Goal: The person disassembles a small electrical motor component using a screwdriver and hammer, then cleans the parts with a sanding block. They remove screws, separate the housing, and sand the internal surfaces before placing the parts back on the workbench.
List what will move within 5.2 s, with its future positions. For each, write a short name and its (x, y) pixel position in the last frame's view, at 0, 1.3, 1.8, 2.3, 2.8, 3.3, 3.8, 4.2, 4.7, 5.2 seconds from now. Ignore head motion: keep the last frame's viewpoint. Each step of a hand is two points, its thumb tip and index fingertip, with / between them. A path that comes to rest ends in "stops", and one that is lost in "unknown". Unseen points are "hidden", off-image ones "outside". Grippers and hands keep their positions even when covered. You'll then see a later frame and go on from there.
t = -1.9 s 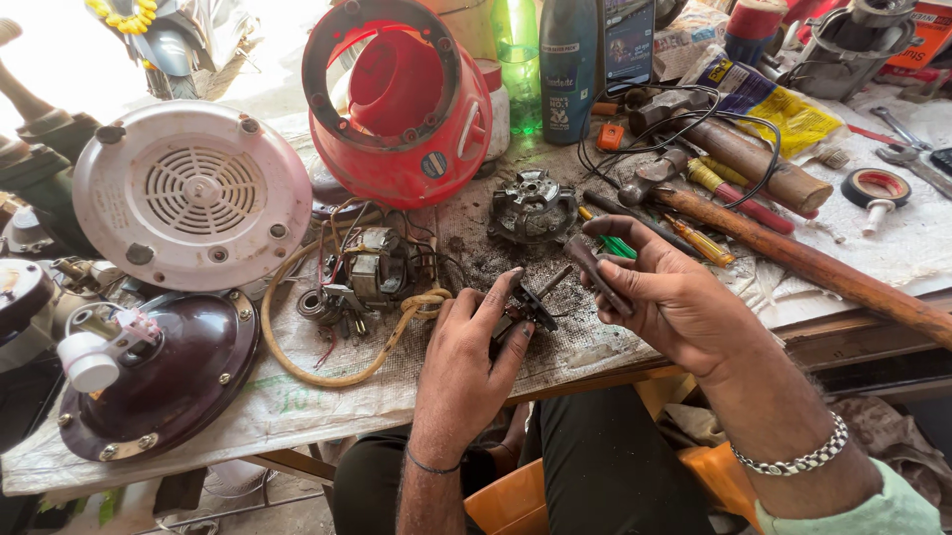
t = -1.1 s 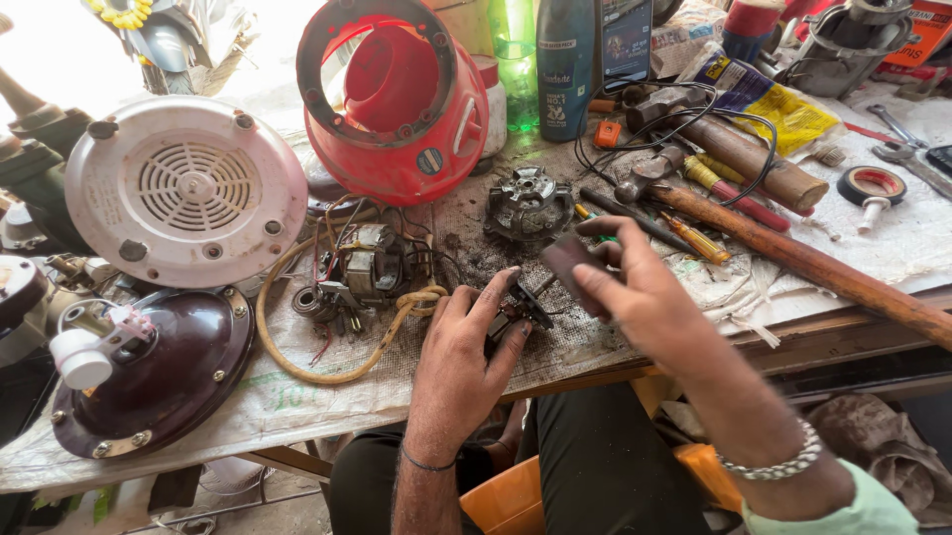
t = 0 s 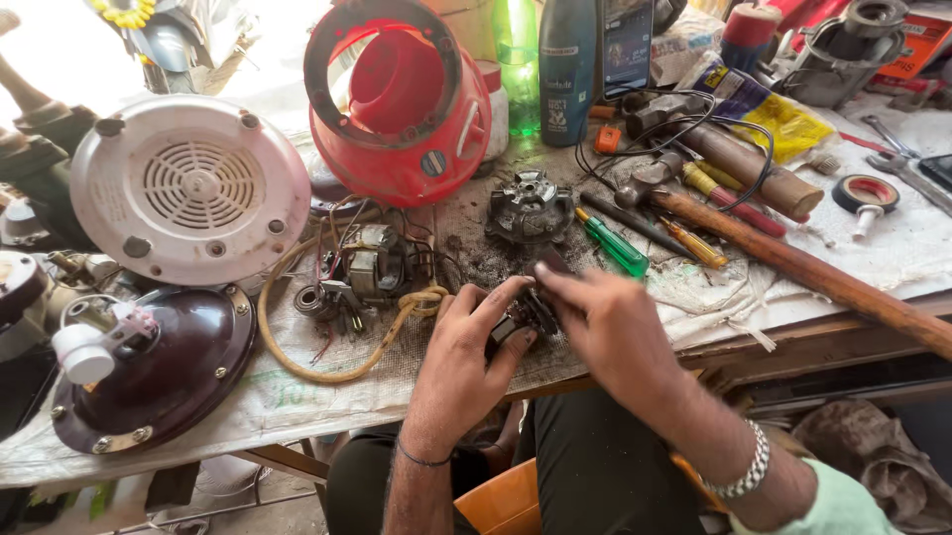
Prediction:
folded brown sandpaper block: (553, 267) (580, 270) (554, 278) (586, 261) (555, 270) (576, 255) (635, 240) (614, 259) (729, 238) (582, 266)
left hand: (527, 340)/(524, 274) (534, 339)/(531, 275) (532, 321)/(521, 268) (529, 320)/(518, 270) (521, 311)/(507, 267) (523, 313)/(513, 268) (528, 323)/(500, 272) (532, 328)/(497, 270) (538, 334)/(497, 269) (533, 347)/(497, 269)
right hand: (558, 292)/(546, 255) (574, 301)/(557, 265) (567, 292)/(555, 258) (588, 278)/(582, 244) (563, 295)/(544, 257) (578, 272)/(564, 237) (640, 230)/(638, 197) (625, 250)/(620, 216) (681, 219)/(672, 232) (592, 260)/(595, 255)

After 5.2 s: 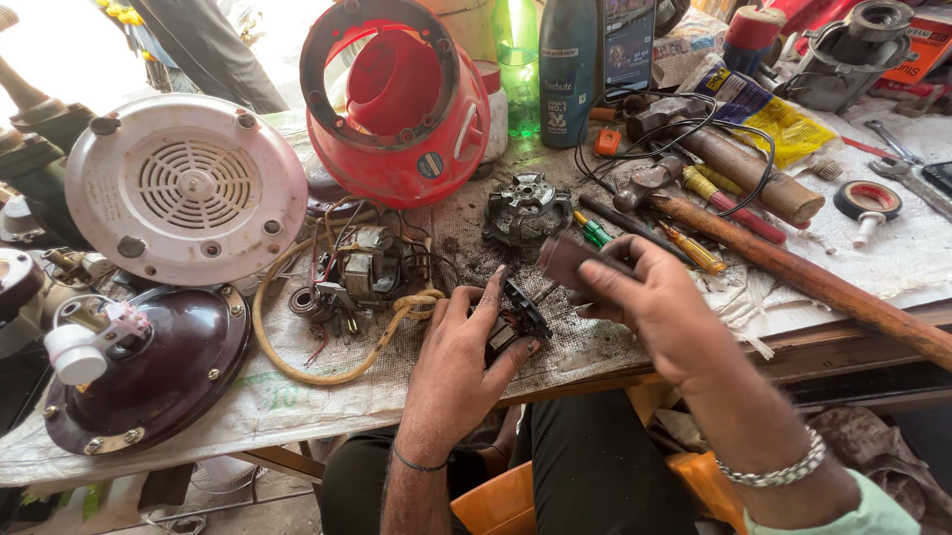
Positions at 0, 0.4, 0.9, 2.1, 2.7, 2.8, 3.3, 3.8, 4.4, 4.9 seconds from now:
folded brown sandpaper block: (580, 269) (571, 273) (552, 273) (574, 269) (591, 252) (584, 252) (577, 257) (567, 260) (547, 273) (542, 276)
right hand: (591, 263)/(594, 257) (558, 287)/(558, 258) (561, 294)/(558, 263) (585, 276)/(568, 249) (571, 286)/(574, 248) (566, 289)/(570, 251) (552, 300)/(565, 242) (564, 296)/(551, 276) (542, 313)/(534, 302) (540, 317)/(533, 306)

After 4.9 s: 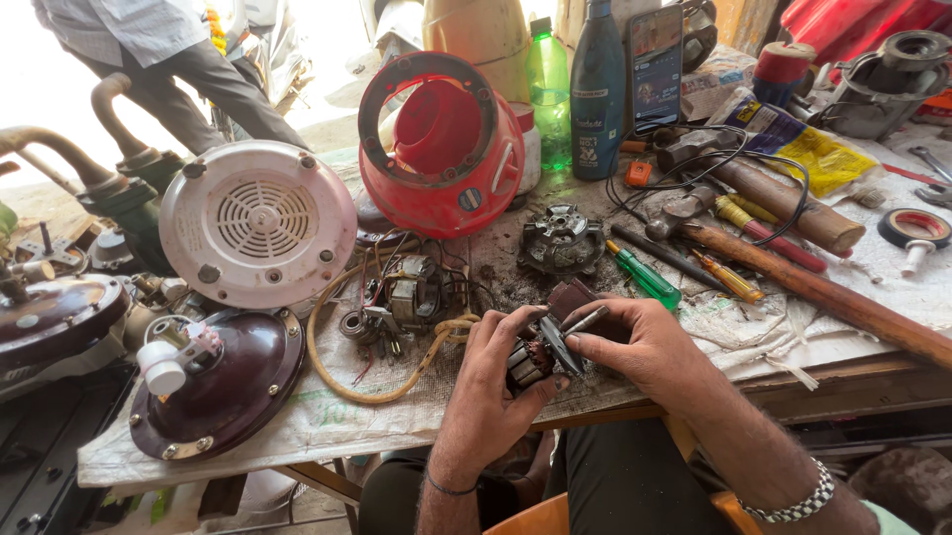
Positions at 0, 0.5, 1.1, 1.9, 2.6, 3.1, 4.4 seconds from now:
folded brown sandpaper block: (576, 303) (597, 286) (621, 296) (642, 297) (722, 310) (690, 289) (644, 313)
left hand: (566, 387)/(541, 308) (566, 390)/(544, 311) (565, 375)/(560, 303) (565, 376)/(554, 302) (563, 377)/(551, 306) stops
right hand: (575, 343)/(567, 333) (594, 325)/(587, 310) (613, 298)/(626, 259) (651, 281)/(627, 258) (750, 301)/(664, 257) (721, 260)/(646, 261) (614, 312)/(612, 261)

